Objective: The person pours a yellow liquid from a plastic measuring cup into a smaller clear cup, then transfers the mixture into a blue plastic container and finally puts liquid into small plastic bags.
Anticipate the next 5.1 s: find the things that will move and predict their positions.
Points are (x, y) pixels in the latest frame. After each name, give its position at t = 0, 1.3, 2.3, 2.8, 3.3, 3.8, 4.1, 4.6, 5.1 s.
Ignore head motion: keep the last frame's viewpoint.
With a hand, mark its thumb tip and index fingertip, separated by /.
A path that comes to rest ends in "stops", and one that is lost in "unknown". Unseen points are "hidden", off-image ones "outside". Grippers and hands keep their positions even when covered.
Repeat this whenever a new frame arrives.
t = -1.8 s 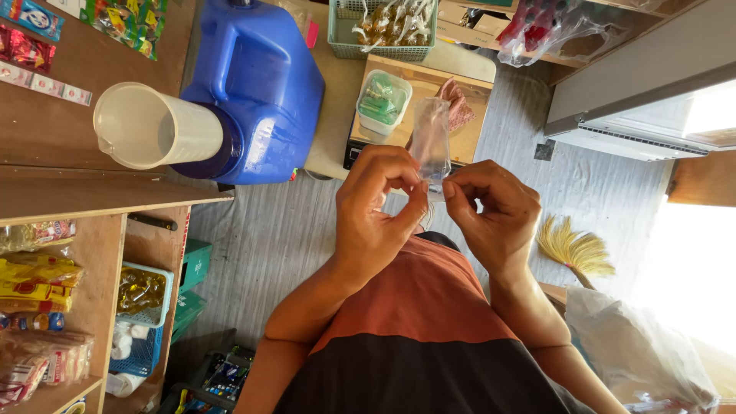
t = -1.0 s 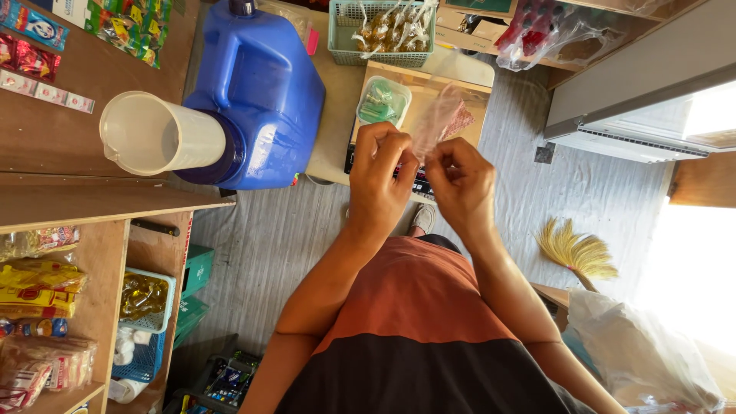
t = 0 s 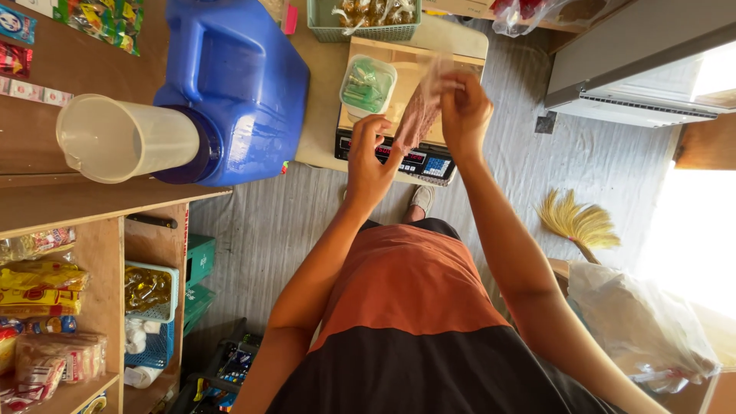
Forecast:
small clear plastic bag: (425, 98) (406, 120) hidden hidden hidden hidden hidden hidden hidden
small clear plastic bag: hidden hidden hidden hidden hidden hidden (377, 44) (378, 59) (359, 73)
left hand: (400, 144)/(390, 124) (390, 167)/(386, 149) (385, 97)/(380, 91) (369, 61)/(369, 52) (369, 77)/(367, 77) (373, 69)/(371, 77) (376, 46)/(373, 41) (353, 49)/(358, 37) (316, 32)/(323, 26)
right hand: (448, 89)/(445, 77) (392, 123)/(402, 111) (404, 143)/(405, 130) (399, 135)/(400, 128) (401, 135)/(401, 125) (414, 127)/(412, 120) (420, 121)/(419, 111) (383, 110)/(402, 53) (385, 111)/(383, 108)

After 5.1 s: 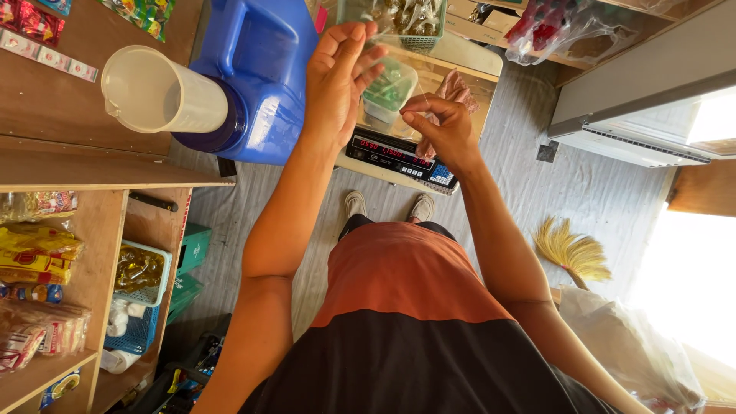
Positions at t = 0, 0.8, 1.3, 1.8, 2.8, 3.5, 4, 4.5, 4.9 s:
small clear plastic bag: (389, 78) (416, 123) (435, 139) (420, 148) (419, 155) (425, 149) (433, 146) (437, 149) (440, 154)
left hand: (357, 35)/(363, 32) (409, 123)/(423, 106) (422, 134)/(434, 135) (427, 153)/(432, 149) (421, 146)/(428, 155) (432, 147)/(434, 133) (440, 129)/(451, 123) (445, 133)/(450, 130) (450, 128)/(458, 128)
right hand: (407, 116)/(405, 114) (423, 118)/(417, 141) (425, 133)/(428, 96) (426, 127)/(426, 129) (429, 128)/(430, 137) (440, 132)/(437, 137) (437, 145)/(430, 136) (441, 144)/(441, 138) (447, 142)/(445, 141)

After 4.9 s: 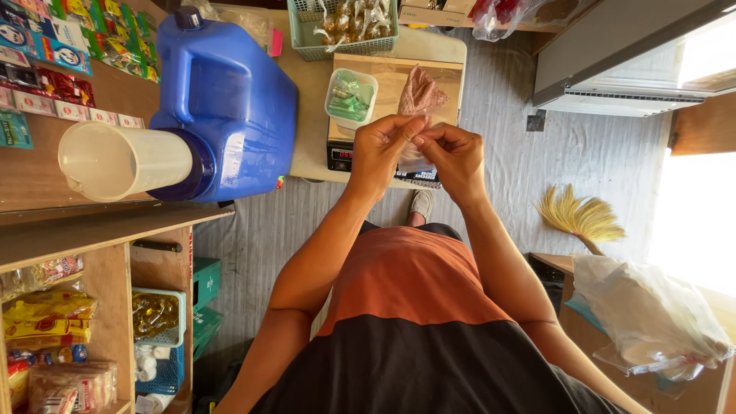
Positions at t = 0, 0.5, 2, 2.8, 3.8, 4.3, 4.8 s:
small clear plastic bag: (414, 152) (409, 140) (408, 107) (424, 131) (422, 146) (415, 157) (417, 152)
left hand: (418, 125)/(426, 123) (401, 119)/(414, 118) (416, 127)/(420, 113) (379, 141)/(411, 84) (425, 135)/(434, 128) (409, 130)/(414, 131) (414, 141)/(417, 132)
right hand: (419, 139)/(417, 138) (416, 137)/(412, 135) (453, 128)/(449, 101) (429, 139)/(420, 104) (420, 143)/(423, 133) (426, 138)/(422, 142) (427, 137)/(424, 134)

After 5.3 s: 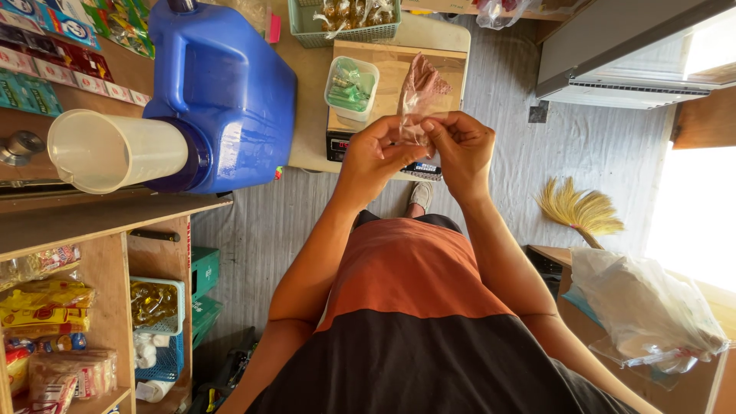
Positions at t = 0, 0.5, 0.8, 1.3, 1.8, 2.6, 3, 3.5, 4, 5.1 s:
small clear plastic bag: (415, 132) (423, 141) (423, 142) (429, 138) (424, 141) (436, 142) (438, 147) (418, 151) (421, 139) (434, 147)
left hand: (418, 150)/(419, 120) (427, 151)/(435, 150) (423, 139)/(431, 139) (422, 144)/(429, 137) (427, 146)/(436, 133) (421, 142)/(428, 138) (425, 141)/(435, 132) (424, 133)/(426, 124) (417, 123)/(424, 115) (433, 161)/(434, 148)
right hand: (425, 124)/(424, 121) (424, 125)/(422, 125) (425, 128)/(413, 128) (429, 127)/(414, 128) (431, 127)/(422, 123) (439, 134)/(433, 119) (446, 128)/(438, 130) (426, 147)/(422, 142) (421, 150)/(420, 136) (438, 135)/(437, 137)

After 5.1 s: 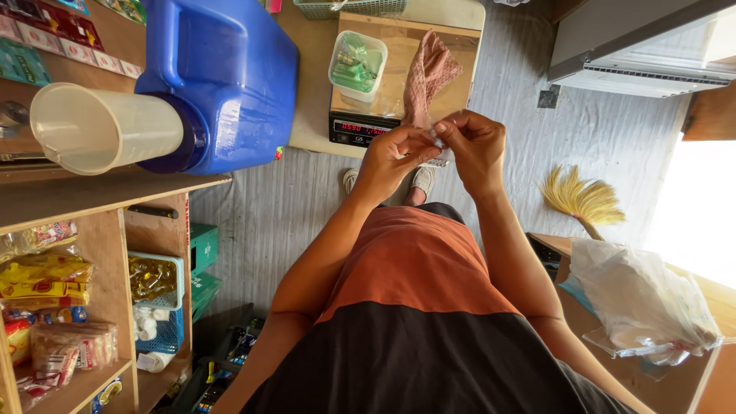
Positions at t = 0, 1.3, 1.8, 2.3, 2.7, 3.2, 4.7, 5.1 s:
small clear plastic bag: (435, 138) (427, 62) (397, 92) (392, 92) (371, 102) (382, 81) hidden hidden
translucent plastic measuring cup: (105, 128) (105, 128) (105, 128) (105, 128) (105, 128) (105, 128) hidden (221, 226)
left hand: (433, 153)/(434, 139) (379, 114)/(370, 97) (387, 118)/(380, 95) (386, 118)/(378, 99) (364, 108)/(357, 93) (347, 111)/(345, 104) unknown
right hand: (439, 126)/(439, 127) (441, 79)/(438, 70) (412, 107)/(402, 108) (397, 120)/(403, 89) (382, 101)/(381, 98) (367, 41)/(368, 37) (292, 154)/(291, 139) (238, 257)/(244, 192)

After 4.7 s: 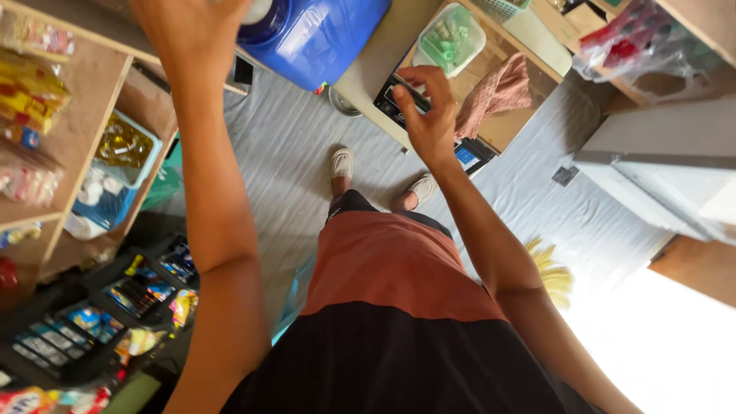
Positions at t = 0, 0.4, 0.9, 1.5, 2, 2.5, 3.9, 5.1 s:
translucent plastic measuring cup: hidden (309, 113) (300, 142) (301, 123) (296, 97) (291, 97) (298, 96) (302, 95)
right hand: (399, 87)/(407, 72) (314, 147)/(338, 94) (298, 164)/(322, 131) (304, 125)/(312, 120) (293, 95)/(301, 94) (289, 83)/(297, 85) (301, 86)/(307, 87) (308, 88)/(316, 89)

